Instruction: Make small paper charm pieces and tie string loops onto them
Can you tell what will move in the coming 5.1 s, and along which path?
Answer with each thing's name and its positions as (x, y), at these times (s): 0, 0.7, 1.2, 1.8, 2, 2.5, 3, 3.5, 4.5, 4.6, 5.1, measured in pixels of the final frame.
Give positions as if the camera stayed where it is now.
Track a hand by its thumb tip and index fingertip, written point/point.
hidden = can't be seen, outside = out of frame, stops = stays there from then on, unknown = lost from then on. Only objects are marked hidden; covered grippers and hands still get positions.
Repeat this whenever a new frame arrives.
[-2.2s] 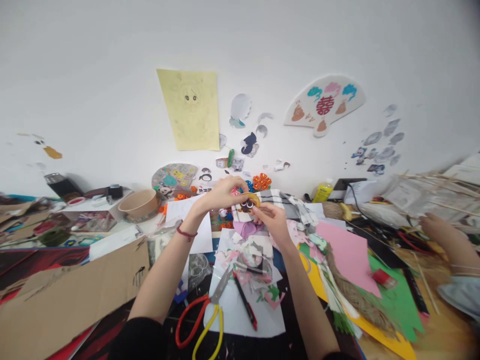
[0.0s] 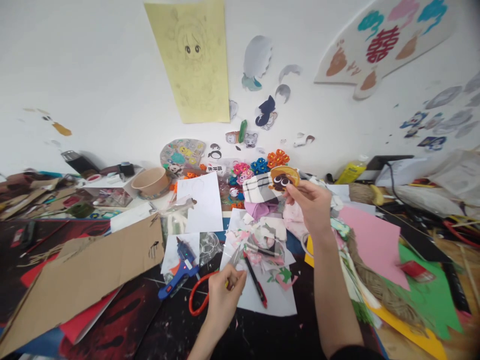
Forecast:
yellow and brown big-eyed paper charm: (284, 179) (345, 174) (328, 176) (324, 176) (325, 174) (323, 174) (292, 183) (274, 194) (271, 195) stops
left hand: (244, 271)/(235, 289) (250, 271)/(253, 272) (250, 271)/(244, 285) (252, 272)/(252, 278) (265, 278)/(263, 290) (284, 274)/(284, 263) (261, 222)/(259, 225) (257, 185)/(258, 185) stops
right hand: (288, 186)/(286, 188) (344, 183)/(345, 186) (331, 185)/(331, 183) (327, 185)/(327, 183) (328, 183)/(328, 181) (328, 183)/(326, 183) (299, 188)/(297, 192) (277, 194)/(272, 194) (277, 194)/(272, 198) (274, 195)/(270, 200) (271, 194)/(267, 202)

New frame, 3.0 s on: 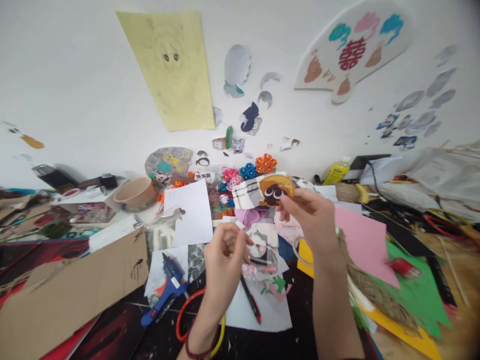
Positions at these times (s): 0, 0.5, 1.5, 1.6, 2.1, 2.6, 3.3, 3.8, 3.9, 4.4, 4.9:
yellow and brown big-eyed paper charm: (275, 190) (255, 204) (254, 204) (253, 205) (251, 205) (248, 205) (246, 211) stops
left hand: (246, 233)/(244, 237) (237, 196)/(237, 197) (242, 193)/(244, 193) (242, 195)/(243, 195) (241, 195)/(242, 195) (239, 195)/(240, 193) (241, 198)/(242, 199) stops
right hand: (282, 196)/(280, 199) (260, 204)/(255, 204) (260, 203)/(256, 207) (258, 204)/(254, 209) (255, 203)/(252, 211) (254, 204)/(251, 213) (249, 207)/(247, 212) (247, 207)/(246, 213) (247, 206)/(245, 213) (251, 199)/(251, 216) (247, 206)/(245, 213)

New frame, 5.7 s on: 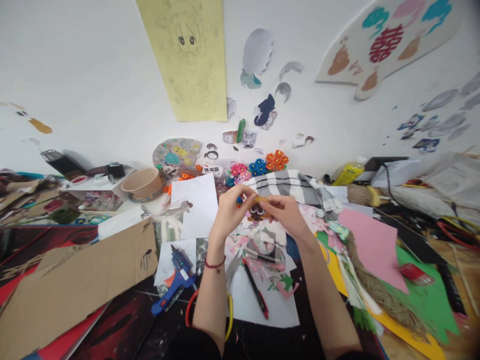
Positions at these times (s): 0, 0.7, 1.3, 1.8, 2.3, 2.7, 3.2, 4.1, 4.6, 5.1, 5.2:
yellow and brown big-eyed paper charm: (258, 208) (258, 208) (260, 204) (278, 197) (280, 199) (279, 199) (279, 200) (281, 201) (292, 214) (304, 223) (304, 223)
left hand: (255, 195)/(255, 197) (255, 195)/(255, 196) (256, 195)/(257, 194) (270, 200)/(273, 199) (277, 205)/(280, 208) (276, 207)/(283, 207) (274, 210)/(283, 206) (278, 211)/(285, 208) (287, 226)/(296, 231) (292, 233)/(298, 240) (291, 234)/(300, 240)
right hand: (261, 202)/(257, 206) (261, 202)/(257, 205) (262, 200)/(259, 199) (279, 196)/(277, 198) (285, 201)/(279, 198) (284, 202)/(279, 198) (286, 204)/(280, 201) (290, 204)/(288, 201) (305, 228)/(299, 225) (331, 264)/(309, 241) (336, 268)/(311, 243)

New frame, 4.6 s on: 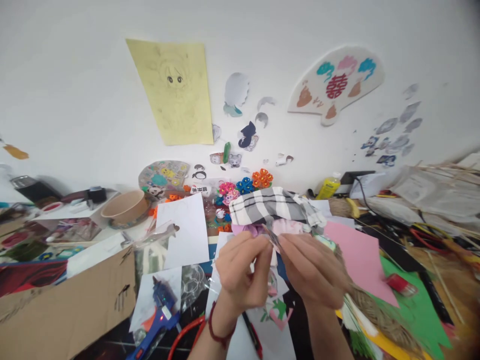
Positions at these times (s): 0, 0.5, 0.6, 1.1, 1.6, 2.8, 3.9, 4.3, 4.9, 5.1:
yellow and brown big-eyed paper charm: (271, 236) (280, 245) (280, 245) (282, 256) (278, 262) (260, 227) stops
left hand: (267, 249)/(274, 254) (270, 256)/(276, 263) (270, 257)/(277, 263) (271, 267)/(278, 285) (268, 269)/(283, 285) (259, 239)/(267, 247) (257, 234)/(264, 239) (255, 237)/(265, 247) (255, 235)/(266, 241) (255, 234)/(265, 241)
right hand: (283, 250)/(276, 247) (306, 286)/(285, 264) (309, 290)/(287, 266) (316, 294)/(287, 277) (298, 276)/(288, 276) (271, 229)/(266, 229) (267, 230)/(263, 230) stops

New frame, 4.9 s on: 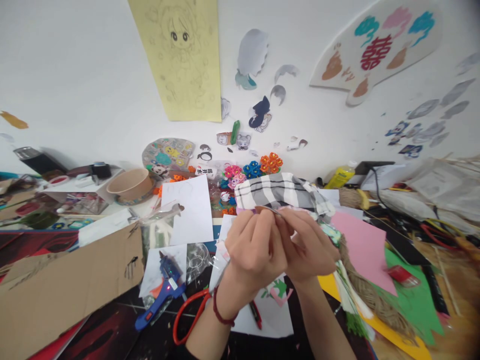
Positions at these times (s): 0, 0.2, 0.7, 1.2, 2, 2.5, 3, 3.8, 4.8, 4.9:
yellow and brown big-eyed paper charm: (271, 209) (273, 209) (273, 208) (273, 208) (274, 213) (273, 214) (267, 207) (266, 207) (248, 250) (248, 251)
left hand: (269, 220)/(282, 227) (270, 219)/(281, 226) (269, 219)/(281, 228) (271, 220)/(283, 228) (268, 218)/(277, 226) (270, 220)/(279, 230) (268, 214)/(275, 225) (257, 204)/(256, 212) (242, 248)/(242, 248) (243, 248)/(243, 249)
right hand: (281, 217)/(278, 214) (281, 215)/(277, 213) (282, 216)/(278, 213) (283, 216)/(280, 214) (284, 211)/(281, 213) (282, 213)/(280, 214) (277, 212)/(273, 212) (264, 206)/(260, 205) (245, 251)/(244, 248) (246, 251)/(245, 248)

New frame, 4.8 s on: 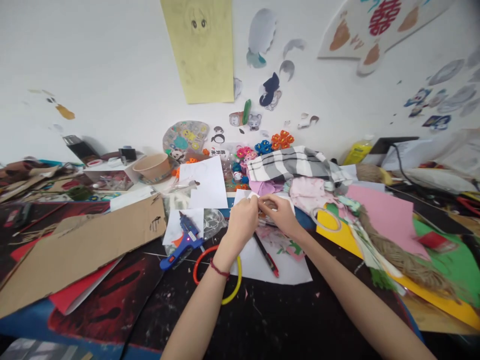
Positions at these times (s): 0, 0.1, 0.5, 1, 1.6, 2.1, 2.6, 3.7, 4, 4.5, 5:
right hand: (259, 202)/(258, 204) (260, 202)/(259, 204) (262, 203)/(260, 206) (264, 204)/(261, 206) (264, 205)/(261, 206) (263, 206)/(260, 206) (269, 201)/(267, 200) (265, 207)/(263, 205) stops

